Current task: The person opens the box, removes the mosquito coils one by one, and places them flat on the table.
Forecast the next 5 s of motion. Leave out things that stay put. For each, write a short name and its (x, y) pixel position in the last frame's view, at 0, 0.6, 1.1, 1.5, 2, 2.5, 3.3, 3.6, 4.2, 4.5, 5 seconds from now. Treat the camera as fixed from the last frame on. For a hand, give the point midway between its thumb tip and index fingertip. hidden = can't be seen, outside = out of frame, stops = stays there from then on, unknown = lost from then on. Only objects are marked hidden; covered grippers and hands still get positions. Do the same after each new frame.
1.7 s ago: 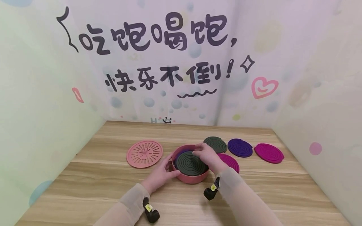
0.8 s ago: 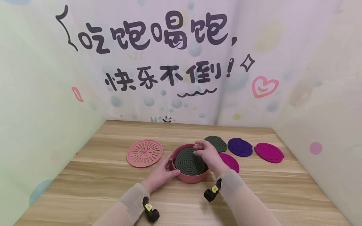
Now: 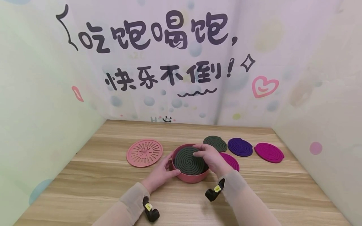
dark green mosquito coil: (190, 161) (189, 161) (190, 161) (190, 161) (190, 160) (192, 156) (222, 153) (231, 154) (246, 160) (251, 163) (256, 168)
right hand: (192, 151) (194, 150) (194, 152) (194, 152) (195, 151) (199, 148) (230, 148) (238, 149) (252, 156) (258, 158) (263, 162)

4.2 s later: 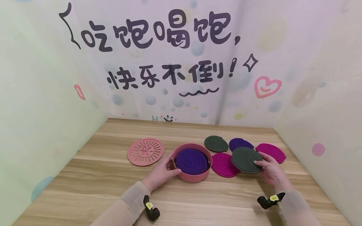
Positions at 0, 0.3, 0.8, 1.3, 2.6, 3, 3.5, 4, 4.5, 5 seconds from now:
dark green mosquito coil: (247, 160) (253, 163) (258, 168) (258, 170) stops
right hand: (254, 156) (260, 159) (265, 162) (264, 166) (268, 168) (269, 167) (253, 152) (223, 144) (204, 145) (199, 147)

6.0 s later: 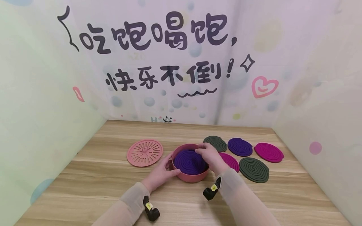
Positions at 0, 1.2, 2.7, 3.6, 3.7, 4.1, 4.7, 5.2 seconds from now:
purple mosquito coil: (190, 162) (189, 161) (189, 160) (188, 160) (188, 160) (190, 158) (193, 154) (210, 152)
right hand: (196, 148) (197, 147) (194, 150) (194, 151) (195, 151) (197, 150) (201, 147) (218, 146)

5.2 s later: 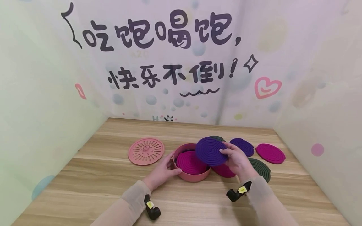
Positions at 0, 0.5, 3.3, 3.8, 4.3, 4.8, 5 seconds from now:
purple mosquito coil: (212, 152) (234, 154) hidden (290, 179) stops
right hand: (220, 146) (241, 149) unknown

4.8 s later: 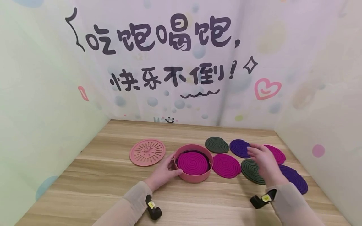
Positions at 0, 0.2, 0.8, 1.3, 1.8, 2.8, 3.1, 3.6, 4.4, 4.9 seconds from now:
right hand: (248, 145) (231, 142) (201, 145) (195, 148) (195, 149) (196, 148) (196, 148) stops

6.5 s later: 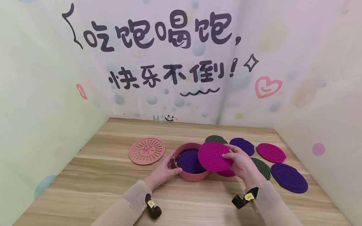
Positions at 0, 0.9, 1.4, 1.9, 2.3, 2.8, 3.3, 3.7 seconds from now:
magenta mosquito coil: (215, 157) (243, 188) (245, 194) stops
right hand: (222, 150) (246, 176) (247, 181) (248, 179) (248, 179) (250, 178) (252, 177) (255, 172)

